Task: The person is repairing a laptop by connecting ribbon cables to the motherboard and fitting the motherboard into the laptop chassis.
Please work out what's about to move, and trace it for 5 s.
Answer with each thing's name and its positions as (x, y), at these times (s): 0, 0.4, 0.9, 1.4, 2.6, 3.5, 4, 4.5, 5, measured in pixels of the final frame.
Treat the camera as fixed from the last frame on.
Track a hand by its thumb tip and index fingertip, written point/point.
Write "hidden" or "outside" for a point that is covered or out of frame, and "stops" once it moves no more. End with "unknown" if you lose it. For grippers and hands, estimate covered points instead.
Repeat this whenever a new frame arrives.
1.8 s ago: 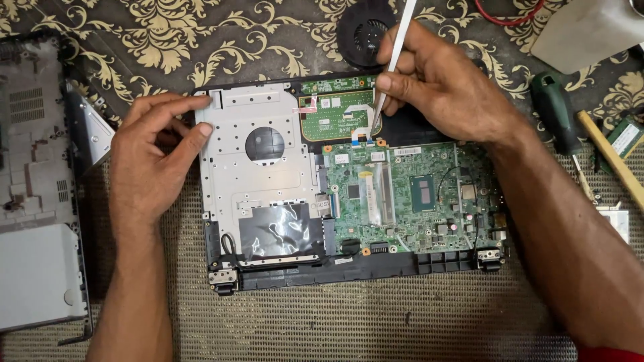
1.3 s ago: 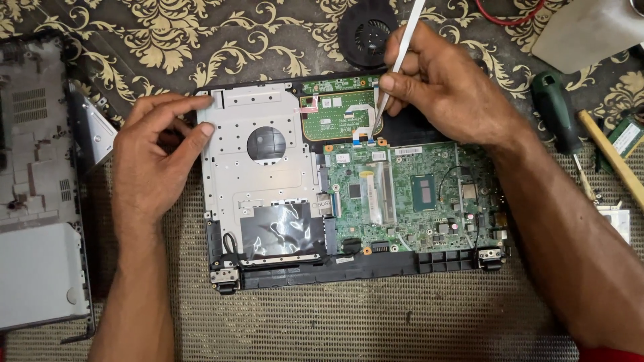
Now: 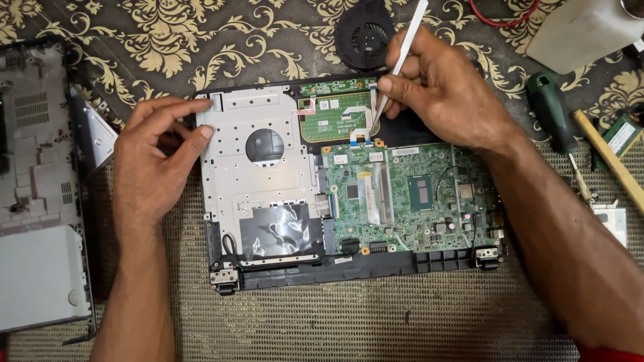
metal tweezers: (399, 63) (399, 64) (399, 64) (398, 67) (399, 67) (393, 64) (386, 66) (409, 58) (418, 65)
right hand: (380, 83)/(390, 71) (379, 83)/(390, 70) (380, 83)/(391, 71) (379, 83)/(391, 73) (382, 82)/(392, 72) (378, 81)/(383, 70) (375, 82)/(376, 70) (400, 73)/(396, 55) (408, 80)/(390, 34)

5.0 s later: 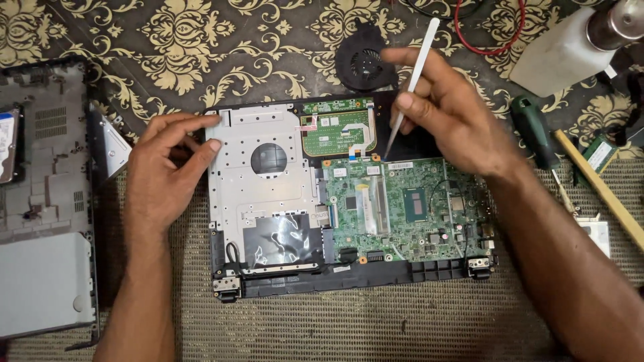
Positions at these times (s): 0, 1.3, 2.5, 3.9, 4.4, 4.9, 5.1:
metal tweezers: (412, 86) (371, 132) (345, 131) (344, 135) (344, 137) (346, 138) (351, 137)
right hand: (403, 100)/(387, 59) (358, 148)/(356, 133) (354, 146)/(358, 144) (356, 144)/(359, 144) (356, 144)/(355, 141) (359, 149)/(359, 145) (362, 159)/(358, 148)

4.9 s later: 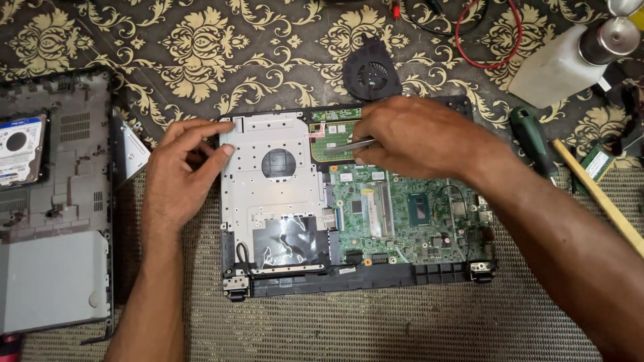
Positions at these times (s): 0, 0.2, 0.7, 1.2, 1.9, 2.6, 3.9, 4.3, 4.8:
metal tweezers: (352, 146) (357, 145) (361, 128) (411, 105) (461, 121) (458, 114) (442, 127) (448, 128) (441, 128)
right hand: (365, 156)/(364, 152) (368, 166)/(363, 156) (359, 158)/(353, 140) (408, 120)/(407, 117) (438, 131)/(429, 115) (443, 111)/(433, 118) (421, 135)/(414, 130) (430, 135)/(424, 130) (420, 135)/(414, 134)

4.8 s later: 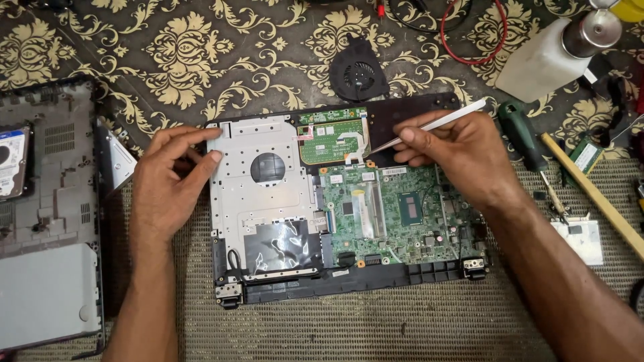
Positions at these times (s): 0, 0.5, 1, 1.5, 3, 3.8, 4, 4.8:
metal tweezers: (427, 127) (426, 128) (425, 128) (424, 127) (422, 128) (433, 127) (451, 122) (379, 144)
right hand: (406, 135)/(399, 134) (407, 139)/(400, 135) (407, 139)/(399, 135) (404, 138)/(397, 135) (401, 140)/(394, 138) (412, 133)/(409, 136) (437, 118)/(415, 131) (385, 146)/(369, 140)

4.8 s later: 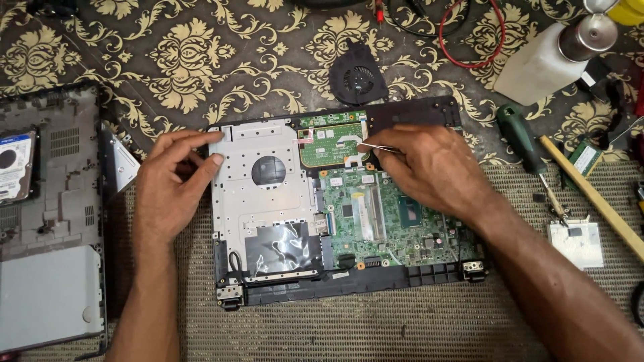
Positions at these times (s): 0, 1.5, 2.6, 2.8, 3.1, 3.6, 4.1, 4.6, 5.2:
metal tweezers: (380, 147) (407, 143) (464, 118) (455, 132) (458, 118) (447, 122) (447, 123) (451, 124) (453, 125)
right hand: (386, 149)/(370, 143) (397, 150)/(393, 148) (443, 125)/(426, 104) (432, 146)/(417, 119) (434, 134)/(431, 119) (426, 135)/(422, 125) (421, 135)/(422, 127) stops

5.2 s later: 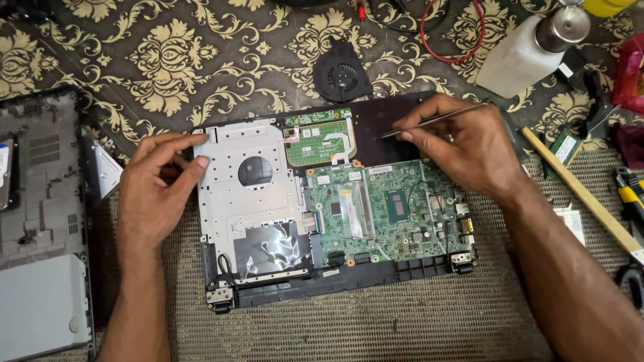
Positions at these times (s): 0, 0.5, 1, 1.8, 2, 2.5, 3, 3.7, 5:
metal tweezers: (436, 120) (433, 120) (435, 119) (426, 121) (448, 106) (426, 124) (432, 117) (432, 119) (432, 138)
right hand: (405, 131)/(407, 125) (404, 133)/(405, 125) (405, 131)/(406, 126) (402, 134)/(400, 131) (420, 115)/(423, 113) (400, 132)/(403, 125) (407, 129)/(408, 121) (405, 131)/(406, 122) (409, 161)/(409, 162)

